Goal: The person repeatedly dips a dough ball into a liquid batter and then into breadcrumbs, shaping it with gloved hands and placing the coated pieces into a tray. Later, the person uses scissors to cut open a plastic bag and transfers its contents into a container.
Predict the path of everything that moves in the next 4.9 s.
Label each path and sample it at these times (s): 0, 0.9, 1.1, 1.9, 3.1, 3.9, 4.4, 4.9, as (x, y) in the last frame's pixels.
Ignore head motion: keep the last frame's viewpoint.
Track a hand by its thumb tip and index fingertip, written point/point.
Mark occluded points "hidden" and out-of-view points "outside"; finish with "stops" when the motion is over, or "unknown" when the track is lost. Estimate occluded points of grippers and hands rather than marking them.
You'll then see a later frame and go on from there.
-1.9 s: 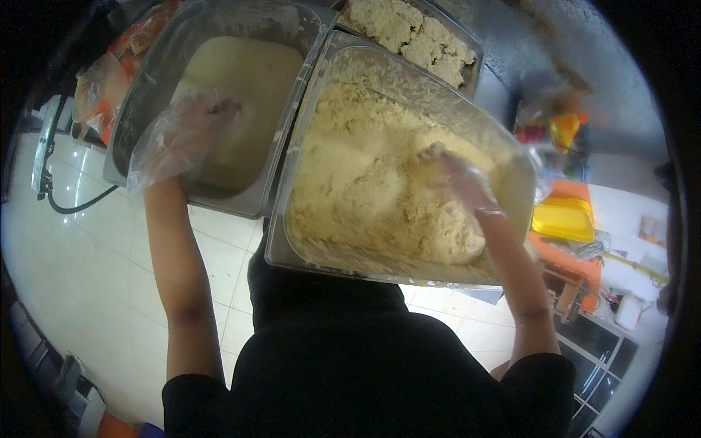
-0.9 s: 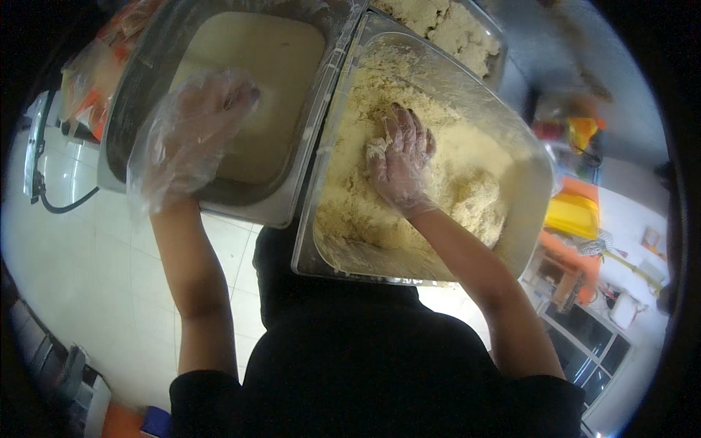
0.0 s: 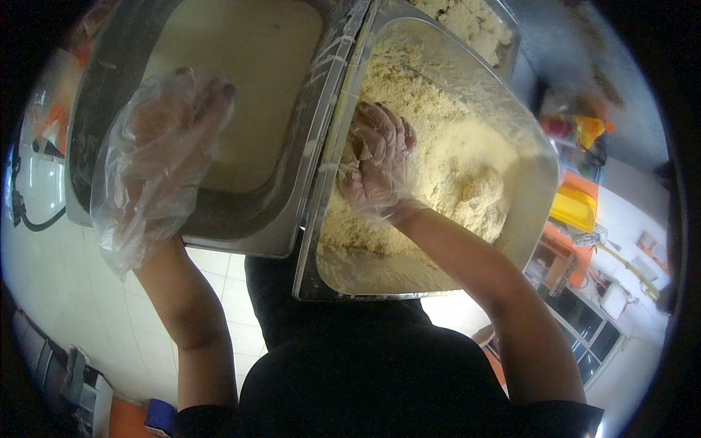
breaded dough piece: (370, 148) (389, 119) (399, 104) (401, 108) (380, 110) (405, 156) (477, 158) (464, 157)
left hand: (200, 108)/(209, 81) (190, 102)/(184, 77) (198, 85)/(185, 69) (188, 108)/(197, 80) (202, 112)/(197, 88) (230, 96)/(224, 78) (228, 98)/(223, 73) (215, 106)/(215, 83)
right hand: (340, 170)/(351, 121) (374, 132)/(385, 93) (400, 114)/(406, 84) (385, 105)/(394, 80) (367, 126)/(375, 89) (403, 156)/(399, 146) (482, 175)/(494, 146) (486, 175)/(497, 143)

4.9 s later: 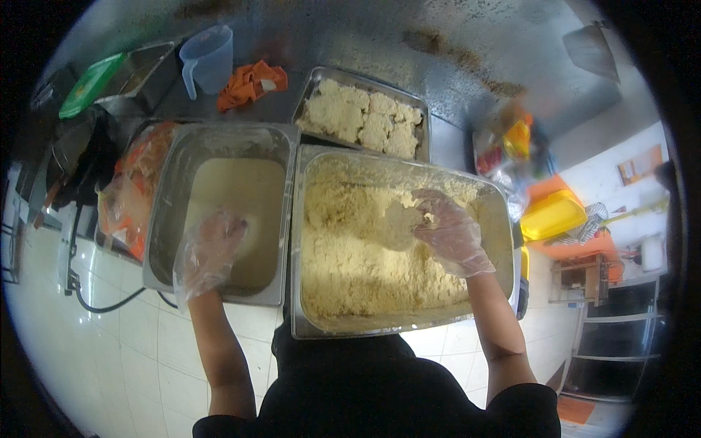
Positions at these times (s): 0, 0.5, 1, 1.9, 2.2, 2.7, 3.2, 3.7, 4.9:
breaded dough piece: (394, 223) (414, 99) (363, 131) (365, 124) stops
left hand: (235, 233)/(233, 220) (235, 227)/(229, 225) (236, 231)/(227, 232) (230, 235)/(223, 225) (225, 227)/(221, 216) (226, 225)/(220, 219) (230, 225)/(224, 215) (223, 231)/(219, 220) (235, 227)/(227, 218)
right hand: (413, 227)/(416, 202) (428, 99)/(434, 86) (362, 113)/(362, 111) (389, 215)/(386, 200) (346, 241)/(327, 243) (350, 230)/(336, 240) (482, 231)/(474, 221) (457, 223)/(455, 220) (344, 249)/(340, 256)

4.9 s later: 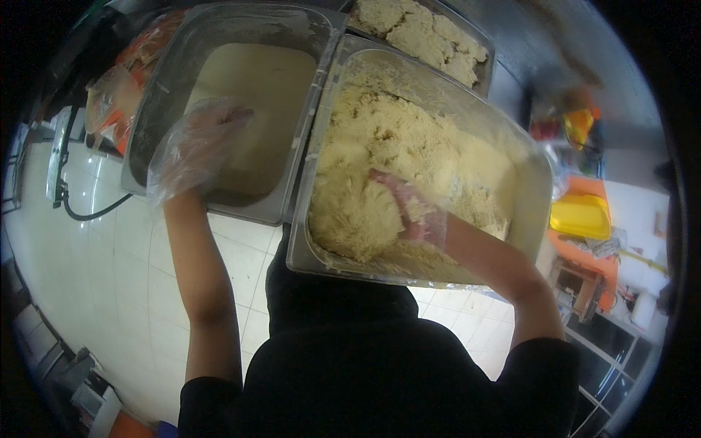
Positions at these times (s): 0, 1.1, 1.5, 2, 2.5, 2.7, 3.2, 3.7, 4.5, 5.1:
breaded dough piece: hidden (389, 150) (386, 112) (372, 122) (372, 109) (369, 106) hidden hidden (367, 159) (372, 151)
right hand: (371, 168)/(362, 176) (370, 165)/(371, 130) (366, 122)/(364, 101) (358, 125)/(358, 104) (356, 115)/(362, 92) (358, 102)/(368, 84) (418, 177)/(409, 178) (471, 144)/(468, 130) (341, 163)/(350, 125) (432, 177)/(408, 180)

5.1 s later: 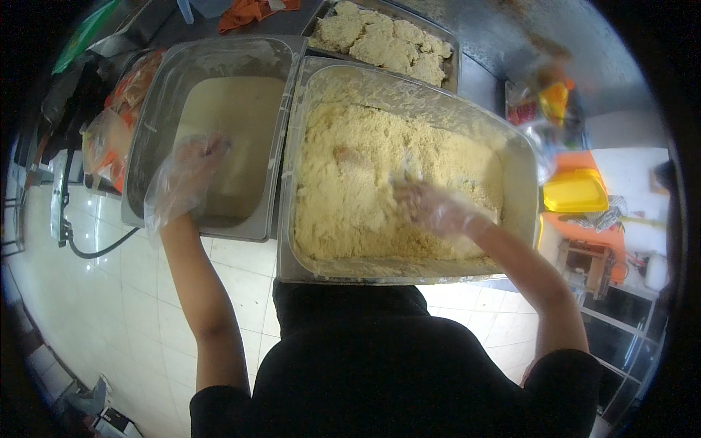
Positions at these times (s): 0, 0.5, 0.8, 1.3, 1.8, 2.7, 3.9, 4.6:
breaded dough piece: (353, 162) (353, 162) (378, 147) (371, 163) (393, 166) (470, 45) (406, 49) (406, 49)
left hand: (221, 148)/(211, 143) (226, 152)/(221, 146) (229, 148)/(222, 146) (230, 157)/(223, 147) (230, 148)/(225, 142) (221, 153)/(218, 153) (210, 161)/(209, 148) (210, 155)/(206, 148)
right hand: (414, 179)/(393, 185) (387, 198)/(389, 195) (381, 166)/(374, 162) (378, 188)/(382, 157) (398, 180)/(396, 145) (498, 37)/(488, 34) (481, 203)/(471, 192) (462, 229)/(450, 209)

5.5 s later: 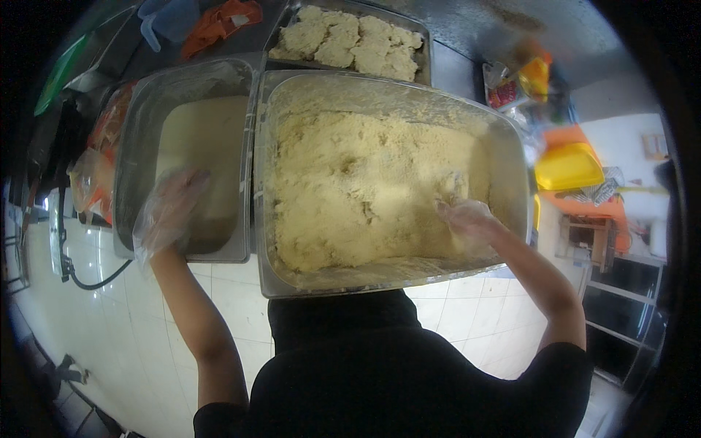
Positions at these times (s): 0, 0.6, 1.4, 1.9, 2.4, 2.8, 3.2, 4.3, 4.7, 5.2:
breaded dough piece: hidden (390, 180) (398, 155) (398, 155) (399, 156) (414, 176) (391, 172) (403, 188) (400, 174) (397, 157)
left hand: (199, 182)/(193, 176) (205, 178)/(201, 173) (209, 172)/(202, 167) (206, 176)/(202, 173) (205, 174)/(200, 166) (207, 181)/(201, 171) (201, 180)/(194, 173) stops
right hand: (445, 204)/(445, 180) (385, 190)/(394, 173) (426, 199)/(419, 200) (355, 160)/(335, 177) (400, 177)/(409, 138) (421, 191)/(425, 153) (372, 175)/(382, 142) (402, 172)/(414, 143) (347, 174)/(330, 157) (387, 156)/(382, 161)

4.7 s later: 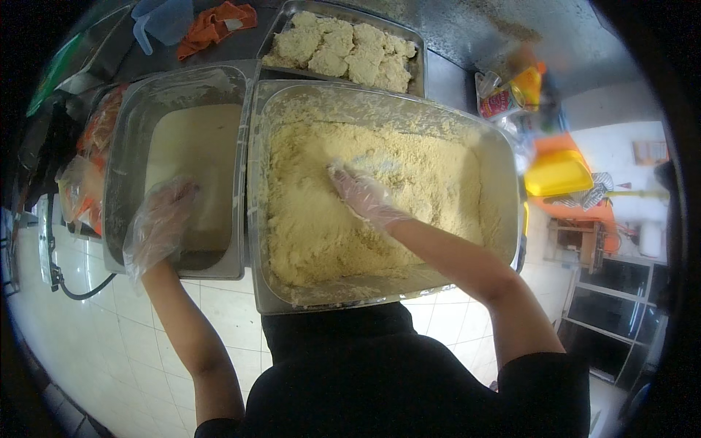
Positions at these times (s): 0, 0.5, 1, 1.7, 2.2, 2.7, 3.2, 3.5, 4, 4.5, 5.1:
breaded dough piece: (392, 185) (389, 168) (372, 161) (403, 180) (374, 179) (380, 156) (397, 176) (412, 166) (414, 191) (415, 212) (419, 172)
left hand: (190, 193)/(184, 186) (189, 193)/(181, 187) (181, 207)/(177, 192) (190, 199)/(185, 195) (195, 197)/(188, 187) (196, 186)/(186, 183) (194, 186)/(187, 180) (192, 188)/(187, 178) (192, 189)/(186, 181) (196, 189)/(191, 181) (199, 193)/(195, 182)
right hand: (338, 184)/(321, 167) (379, 167)/(374, 172) (358, 176)/(365, 143) (399, 193)/(404, 162) (367, 191)/(378, 160) (367, 156)/(383, 134) (391, 166)/(402, 147) (401, 159)/(412, 139) (434, 199)/(433, 200) (403, 191)/(398, 199) (439, 179)/(443, 161)

